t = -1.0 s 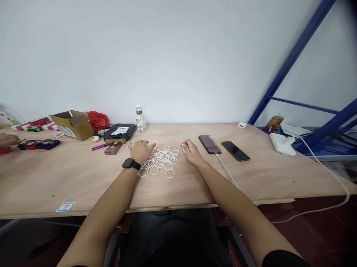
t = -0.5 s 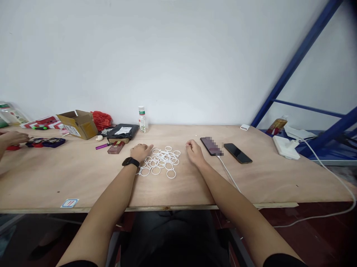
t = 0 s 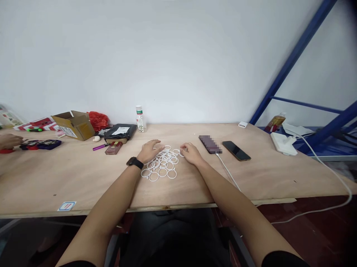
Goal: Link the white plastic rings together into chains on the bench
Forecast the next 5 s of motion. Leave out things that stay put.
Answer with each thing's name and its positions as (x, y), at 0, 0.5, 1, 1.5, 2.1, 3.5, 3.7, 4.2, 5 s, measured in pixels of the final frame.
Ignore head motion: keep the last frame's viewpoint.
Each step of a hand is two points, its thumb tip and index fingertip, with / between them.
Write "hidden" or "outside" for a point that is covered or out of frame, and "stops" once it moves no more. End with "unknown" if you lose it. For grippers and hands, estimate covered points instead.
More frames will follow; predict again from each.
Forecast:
pile of white plastic rings: (162, 162) (166, 161) (167, 157) (168, 158) (163, 154) (166, 141) stops
white plastic ring: hidden hidden hidden hidden hidden (168, 142) (171, 149) (168, 153) (152, 157)
right hand: (182, 150)/(180, 148) (172, 171)/(171, 148) (171, 161)/(170, 150) (172, 173)/(170, 148) (169, 170)/(171, 146) (172, 142)/(172, 146) (172, 147)/(172, 152) (168, 151)/(166, 155) (176, 153)/(176, 154)

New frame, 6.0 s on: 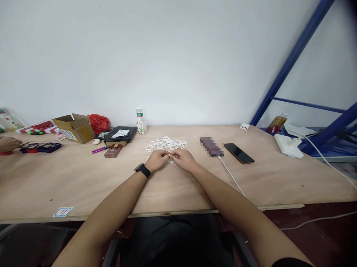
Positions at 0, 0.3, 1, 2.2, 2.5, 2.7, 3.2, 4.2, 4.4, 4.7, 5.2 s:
white plastic ring: (171, 158) (170, 158) (159, 159) hidden hidden hidden hidden hidden hidden hidden hidden
white plastic ring: hidden hidden hidden (176, 158) (173, 159) (172, 159) (170, 159) (159, 161) (156, 161) (154, 163) hidden
white plastic ring: hidden hidden hidden hidden hidden hidden hidden hidden hidden (181, 152) (170, 152)
left hand: (169, 155)/(172, 157) (167, 156)/(170, 156) (158, 152)/(159, 155) (172, 157)/(172, 159) (171, 156)/(171, 158) (170, 157)/(170, 158) (168, 157)/(168, 159) (160, 158)/(159, 158) (158, 158)/(157, 159) (155, 157)/(155, 159) (169, 156)/(169, 150)
right hand: (171, 156)/(170, 156) (170, 157)/(169, 157) (182, 151)/(179, 145) (173, 154)/(173, 156) (172, 154)/(171, 156) (171, 157)/(170, 156) (171, 158)/(167, 156) (180, 152)/(178, 144) (180, 152)/(179, 143) (180, 153)/(179, 147) (171, 155)/(169, 154)

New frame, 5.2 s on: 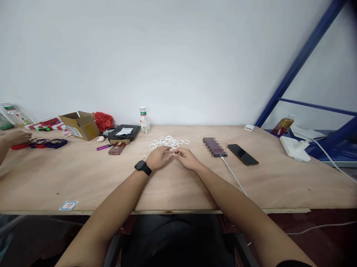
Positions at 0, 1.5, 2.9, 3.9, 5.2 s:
white plastic ring: (172, 152) (166, 157) hidden hidden hidden
left hand: (172, 155)/(171, 149) (165, 156)/(168, 155) (172, 155)/(173, 150) (174, 155)/(170, 158) (173, 156)/(170, 160)
right hand: (174, 154)/(171, 154) (183, 150)/(181, 144) (174, 153)/(173, 152) stops

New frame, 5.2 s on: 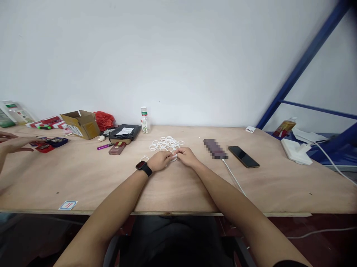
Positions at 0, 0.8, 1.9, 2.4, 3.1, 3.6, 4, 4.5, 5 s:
left hand: (174, 156)/(170, 161) (170, 152)/(171, 149) (165, 152)/(167, 152) (172, 160)/(171, 158) (170, 155)/(171, 155) (171, 155)/(172, 156) (169, 152)/(172, 151) (165, 152)/(168, 153) (165, 155)/(166, 159)
right hand: (176, 154)/(172, 154) (177, 151)/(172, 143) (172, 153)/(170, 155) (177, 152)/(174, 149) (177, 156)/(176, 157) (176, 155)/(176, 156) (172, 153)/(172, 153) (171, 155)/(169, 152) (179, 153)/(175, 149)

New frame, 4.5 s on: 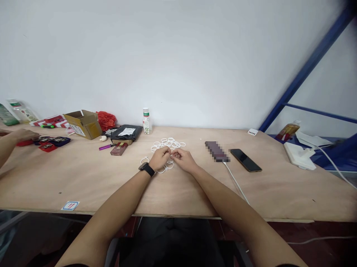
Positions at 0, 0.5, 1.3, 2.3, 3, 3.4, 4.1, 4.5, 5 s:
left hand: (167, 154)/(170, 155) (166, 156)/(168, 161) (175, 155)/(173, 156) (176, 158)/(172, 161) (169, 153)/(169, 152) (171, 153)/(171, 157) (171, 154)/(172, 156) (174, 157)/(174, 159) (166, 154)/(166, 154)
right hand: (172, 157)/(171, 154) (180, 155)/(176, 151) (176, 155)/(173, 155) (177, 157)/(174, 157) (177, 157)/(171, 153) (177, 157)/(172, 157) (176, 156)/(174, 155) (178, 157)/(176, 158) (179, 156)/(176, 155)

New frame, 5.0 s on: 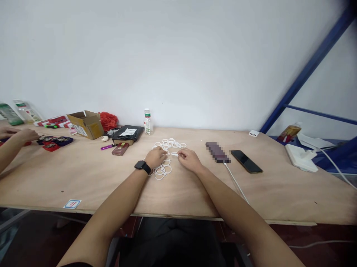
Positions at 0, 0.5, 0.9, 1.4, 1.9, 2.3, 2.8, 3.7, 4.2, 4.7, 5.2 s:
white plastic ring: (175, 154) (174, 164) stops
left hand: (167, 155)/(167, 154) (169, 151)/(170, 153) (172, 153)/(172, 156) (162, 148)/(164, 147) (158, 149)/(158, 150) (173, 153)/(172, 156) (176, 156)/(174, 159) (165, 151)/(162, 153) (177, 154)/(175, 154) (177, 155)/(175, 157) (177, 157)/(176, 159)

